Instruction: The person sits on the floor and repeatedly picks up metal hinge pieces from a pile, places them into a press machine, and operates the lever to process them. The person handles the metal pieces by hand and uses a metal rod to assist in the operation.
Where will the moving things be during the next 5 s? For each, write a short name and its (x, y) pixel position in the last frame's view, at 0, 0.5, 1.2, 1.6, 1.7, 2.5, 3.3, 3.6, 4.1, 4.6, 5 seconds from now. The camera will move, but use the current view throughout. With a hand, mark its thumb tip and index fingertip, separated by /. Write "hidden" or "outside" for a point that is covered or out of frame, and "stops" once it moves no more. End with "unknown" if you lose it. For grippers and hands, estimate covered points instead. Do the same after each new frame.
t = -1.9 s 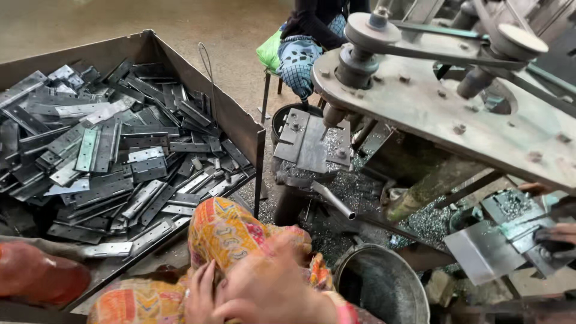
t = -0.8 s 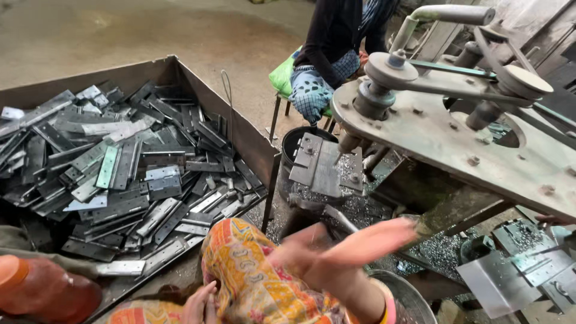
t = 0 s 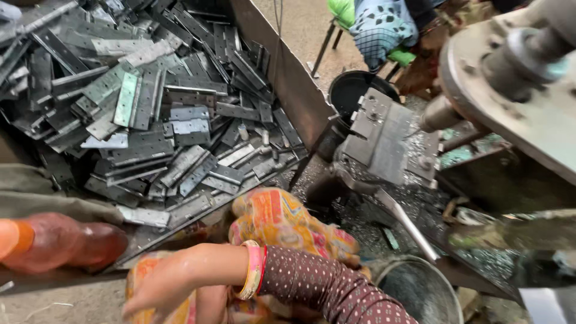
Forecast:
whitish finger sleeve: hidden (255, 145) (159, 190) (159, 213) (149, 207) (144, 223) (155, 206) (164, 205) (168, 207) (167, 241) (164, 234)
grey finger sleeve: hidden hidden hidden hidden hidden hidden hidden hidden (193, 151) (165, 187) (152, 191)
left hand: (218, 244)/(213, 234) (254, 150)/(250, 140) (160, 201)/(152, 198) (148, 221)/(153, 215) (131, 224)/(131, 222) (154, 218)/(131, 200) (154, 200)/(152, 193) (164, 200)/(160, 193) (166, 199)/(160, 189) (168, 228)/(149, 222) (169, 218)/(147, 212)
right hand: outside/(134, 320) (176, 184)/(169, 164) (184, 145)/(179, 156) (160, 190)/(159, 198) (158, 193)/(154, 191) (149, 220)/(129, 215) (259, 154)/(266, 147) (251, 160)/(262, 145) (200, 158)/(190, 135) (171, 197)/(164, 164) (160, 202)/(151, 172)

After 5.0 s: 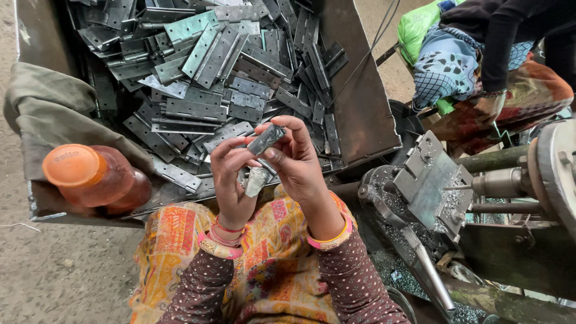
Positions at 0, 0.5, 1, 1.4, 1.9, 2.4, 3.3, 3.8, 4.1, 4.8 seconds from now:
whitish finger sleeve: (256, 182) (262, 183) (270, 179) (274, 184) (272, 165) (220, 144) (211, 153) (237, 165) (253, 170) (256, 158)
grey finger sleeve: (265, 140) (264, 149) (270, 146) (270, 146) (276, 134) (240, 125) (227, 126) (238, 132) (249, 135) (248, 130)
left hand: (263, 169)/(254, 156) (267, 169)/(264, 147) (269, 165)/(270, 144) (281, 176)/(272, 144) (281, 158)/(280, 131) (226, 137)/(245, 123) (211, 141)/(234, 120) (242, 156)/(259, 141) (257, 158)/(258, 137) (260, 148)/(258, 141)
right hand: (268, 153)/(275, 123) (265, 161)/(269, 133) (271, 157)/(275, 130) (272, 155)/(273, 128) (300, 136)/(296, 116) (310, 150)/(307, 138) (295, 134)/(284, 125) (281, 144)/(278, 136) (278, 148)/(275, 138) (277, 140)/(271, 127)

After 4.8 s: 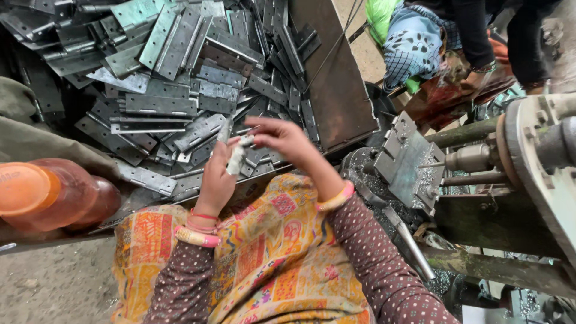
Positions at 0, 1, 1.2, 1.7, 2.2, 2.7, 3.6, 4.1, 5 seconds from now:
whitish finger sleeve: (236, 160) (203, 145) (216, 152) (245, 170) (264, 182) (239, 147) (214, 145) (221, 150) (219, 139)
grey finger sleeve: (225, 131) (198, 118) (209, 118) (222, 130) (248, 143) (224, 119) (209, 122) (213, 125) hidden
left hand: (240, 150)/(237, 142) (213, 146)/(206, 122) (219, 142)/(226, 123) (253, 158)/(227, 125) (274, 174)/(252, 134) (241, 142)/(232, 127) (216, 141)/(216, 122) (224, 145)/(220, 123) (221, 134)/(210, 117)
right hand: (257, 139)/(249, 124) (298, 123)/(297, 113) (291, 121)/(289, 106) (268, 132)/(263, 119) (264, 138)/(258, 134) (297, 127)/(303, 122) (265, 132)/(265, 123) (252, 145)/(245, 137) (281, 120)/(284, 90)

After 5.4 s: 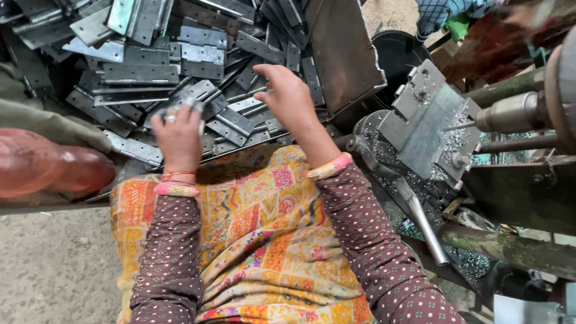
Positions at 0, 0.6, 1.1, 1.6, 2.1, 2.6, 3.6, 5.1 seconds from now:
steel hinge: (193, 96) (195, 101) (200, 100) (473, 131) (509, 150) (508, 144) (508, 154) (503, 136)
metal press lever handle: (423, 223) (423, 223) (423, 223) (430, 209) (437, 195) (417, 194) (383, 207) (393, 201)
left hand: (196, 123)/(198, 113) (182, 115)/(178, 98) (175, 121)/(177, 112) (361, 122)/(374, 115) (441, 154)/(428, 134) (427, 152)/(425, 144) (427, 156)/(425, 148) (437, 147)/(432, 141)
right hand: (255, 97)/(256, 67) (226, 100)/(225, 72) (231, 89)/(237, 59) (446, 203)/(460, 191) (434, 201)/(436, 195) (401, 203)/(418, 202) (373, 215)/(386, 217) (375, 211)/(391, 213)

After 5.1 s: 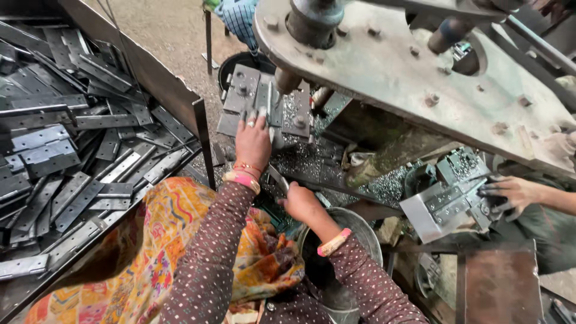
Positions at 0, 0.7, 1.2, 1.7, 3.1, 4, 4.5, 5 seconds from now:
steel hinge: (269, 102) (270, 101) (271, 101) (270, 95) (240, 125) (276, 116) (273, 109) (275, 104)
metal press lever handle: (284, 184) (284, 191) (284, 193) (283, 193) (288, 192) (288, 190) (284, 199) (285, 203)
left hand: (267, 130)/(265, 128) (262, 127)/(262, 125) (262, 128)/(264, 127) (262, 120)/(262, 117) (251, 139)/(228, 128) (267, 140)/(265, 133) (267, 141)/(266, 133) (270, 134)/(269, 129)
right hand: (280, 201)/(294, 192) (280, 209)/(293, 202) (281, 215)/(294, 207) (279, 202)/(293, 195) (300, 175)/(312, 166) (279, 210)/(297, 195) (279, 213)/(292, 205) (278, 218)/(291, 212)

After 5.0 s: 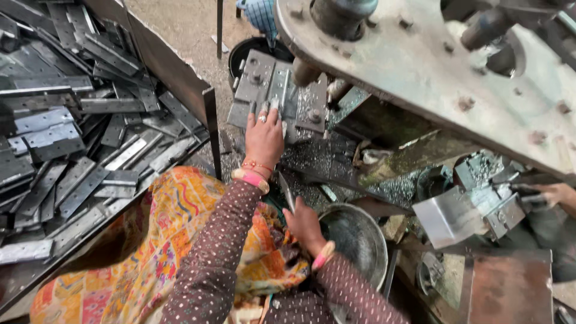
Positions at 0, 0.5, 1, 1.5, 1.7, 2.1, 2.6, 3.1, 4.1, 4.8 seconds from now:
steel hinge: (284, 92) (281, 76) (266, 77) (266, 77) (266, 77) (266, 77) (266, 77) (266, 77) (266, 77) hidden
steel hinge: (80, 186) (80, 186) (80, 186) (61, 194) (61, 192) (73, 183) (228, 106) (262, 116) (266, 94) (267, 83)
metal press lever handle: (289, 195) (288, 191) (281, 185) (281, 185) (281, 185) (281, 185) (281, 185) (282, 175) (282, 179) (276, 188)
left hand: (277, 124)/(276, 118) (274, 109)/(273, 106) (199, 152)/(195, 134) (77, 215)/(58, 201) (65, 208)/(61, 206) (75, 199)/(75, 195) (249, 134)/(234, 117) (264, 146)/(260, 138) (265, 124)/(262, 117) (263, 120)/(263, 113)
right hand: (282, 210)/(295, 204) (283, 206)/(296, 202) (292, 179)/(303, 169) (287, 178)/(298, 168) (286, 177)/(296, 166) (286, 175)/(296, 164) (285, 171)/(296, 162) (286, 171)/(296, 161) (276, 197)/(292, 183) (272, 206)/(286, 196)

